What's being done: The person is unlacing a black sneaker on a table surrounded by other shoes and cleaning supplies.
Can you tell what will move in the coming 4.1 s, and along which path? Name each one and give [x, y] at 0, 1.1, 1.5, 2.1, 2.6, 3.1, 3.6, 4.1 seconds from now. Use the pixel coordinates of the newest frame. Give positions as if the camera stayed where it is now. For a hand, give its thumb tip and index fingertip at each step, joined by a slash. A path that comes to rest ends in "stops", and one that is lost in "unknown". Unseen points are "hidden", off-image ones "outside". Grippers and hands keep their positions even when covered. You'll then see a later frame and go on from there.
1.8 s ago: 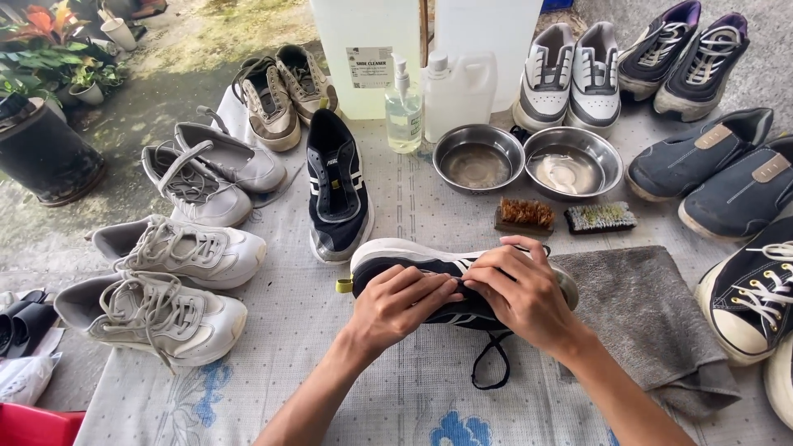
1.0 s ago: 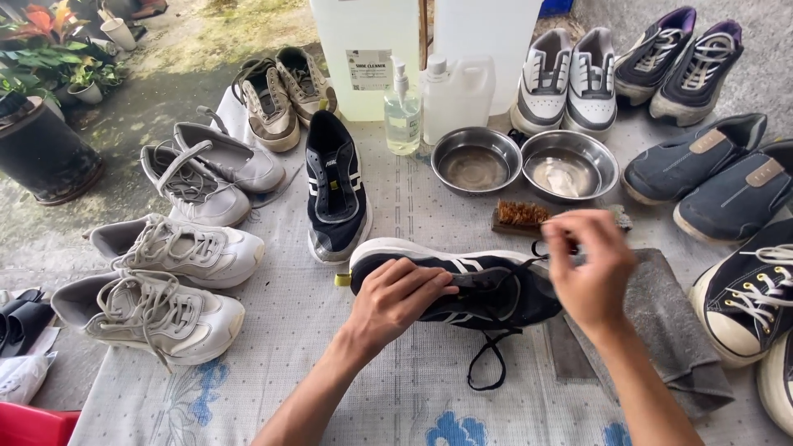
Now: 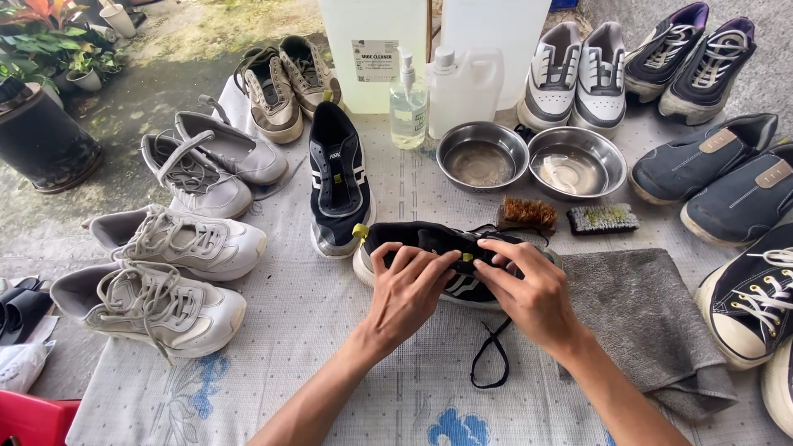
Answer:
black shoelace: [491, 337] [491, 337] [486, 354] [487, 348] [486, 345] [492, 325] stops
left hand: [450, 268]/[456, 253] [461, 273]/[463, 265] [460, 280]/[464, 273] [456, 271]/[460, 268] stops
right hand: [481, 265]/[477, 268] [477, 289]/[489, 275] [469, 284]/[475, 287] [459, 299]/[474, 283] [469, 278]/[474, 279] [483, 277]/[486, 281] [475, 275]/[469, 278] [478, 278]/[475, 269]

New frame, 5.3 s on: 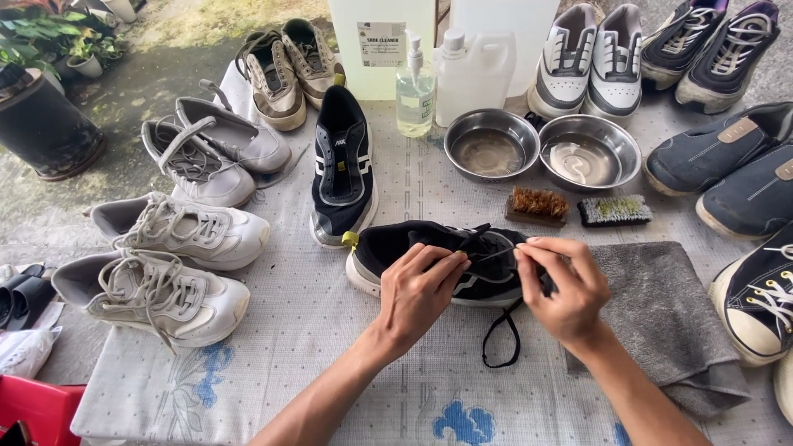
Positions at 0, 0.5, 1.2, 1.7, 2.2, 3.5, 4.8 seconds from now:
black shoelace: [501, 317] [502, 317] [499, 323] [500, 330] [498, 332] [497, 336] [498, 327]
right hand: [522, 251]/[521, 251] [547, 245]/[549, 249] [485, 267]/[487, 270] [474, 275]/[473, 281] [487, 269]/[486, 273] [480, 279]/[479, 267] [486, 267]/[476, 261]

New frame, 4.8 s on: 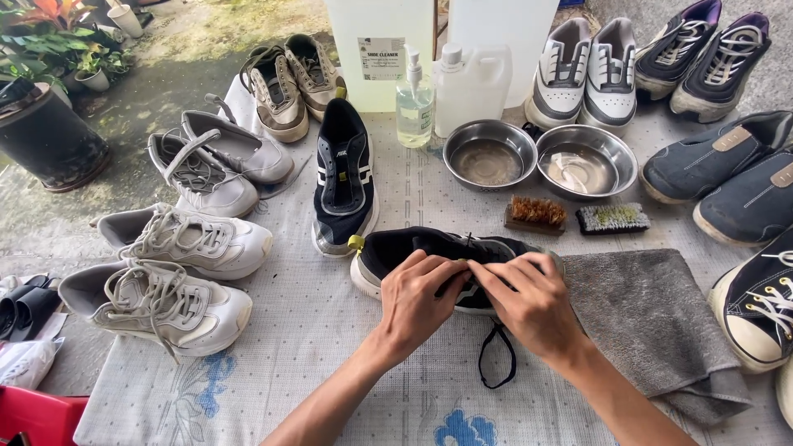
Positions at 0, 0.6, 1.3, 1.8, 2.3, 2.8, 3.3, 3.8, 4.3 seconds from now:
black sneaker with white stripes and yellow heel tab: [454, 270] [452, 272] [454, 272] [451, 274] [456, 275] [458, 285] [455, 291] [457, 294] [457, 304]
black shoelace: [497, 334] [497, 333] [497, 336] [499, 331] [499, 332] [490, 356] [492, 353] [497, 356] [502, 357]
left hand: [464, 273]/[466, 268] [465, 272]/[465, 267] [466, 276]/[468, 267] [460, 275]/[463, 269] [466, 281]/[468, 274] [459, 274]/[463, 253] [452, 296]/[464, 267] [466, 280]/[470, 275] [468, 281]/[464, 279]
right hand: [484, 276]/[474, 270] [500, 269]/[499, 274] [486, 277]/[481, 280] [513, 260]/[513, 260] [542, 244]/[542, 249] [481, 280]/[489, 269] [487, 280]/[485, 283] [495, 273]/[496, 277] [510, 264]/[508, 271]

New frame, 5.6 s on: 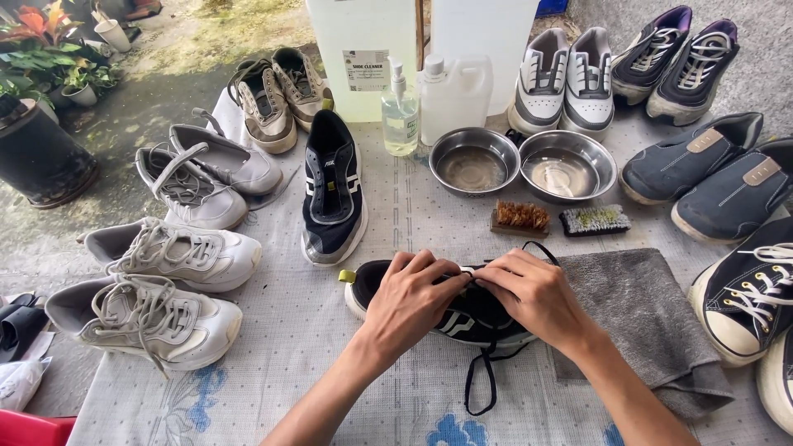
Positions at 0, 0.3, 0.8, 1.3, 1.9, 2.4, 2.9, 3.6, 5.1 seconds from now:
black shoelace: [486, 352] [486, 346] [478, 353] [475, 350] [473, 354] [509, 259] [477, 337] [498, 258] [503, 263]
right hand: [478, 274]/[477, 281] [499, 261]/[496, 261] [480, 275]/[477, 277] [501, 258]/[500, 261] [480, 285]/[473, 279] [541, 234]/[539, 238] [472, 283]/[465, 280] [516, 248]/[515, 249] [548, 231]/[540, 234]

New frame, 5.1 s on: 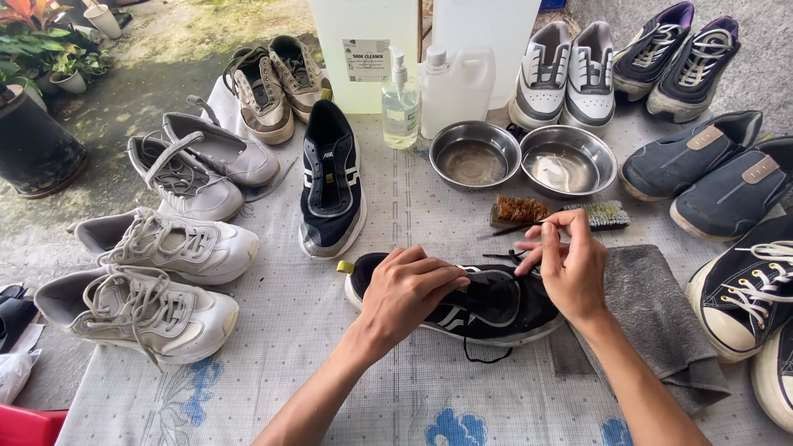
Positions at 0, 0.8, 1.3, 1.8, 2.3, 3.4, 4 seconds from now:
black shoelace: [503, 258] [488, 263] [494, 265] [489, 263] [481, 259] [489, 328] [486, 332]
left hand: [464, 279]/[460, 278] [467, 277]/[466, 258] [472, 294]/[458, 301] [478, 304]/[466, 310] [480, 300]/[465, 296] [473, 289]/[482, 271] [470, 284]/[470, 270]
right hand: [550, 226]/[542, 229] [493, 264]/[490, 258] [504, 299]/[497, 290] [489, 308]/[492, 302] [494, 285]/[485, 270] [489, 294]/[495, 282] [493, 280]/[499, 281]

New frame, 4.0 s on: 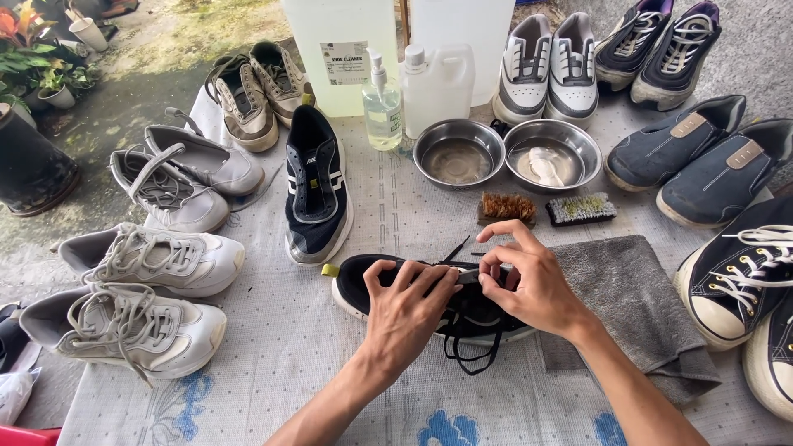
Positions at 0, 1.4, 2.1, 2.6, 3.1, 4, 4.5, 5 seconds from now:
black shoelace: [473, 332] [475, 330] [476, 326] [487, 301] [479, 319] [478, 331] [480, 331] [481, 309]
left hand: [454, 285]/[454, 271] [453, 285]/[451, 271] [453, 285]/[451, 272] [463, 288]/[455, 273] [459, 291]/[455, 279] [459, 291]/[450, 290] [461, 292]/[457, 281] [461, 291]/[455, 281]
right hand: [478, 280]/[484, 280] [471, 287]/[465, 269] [481, 269]/[472, 248] [505, 237]/[502, 237] [468, 311]/[455, 267] [473, 292]/[451, 276] [475, 280]/[484, 274] [502, 257]/[484, 233]

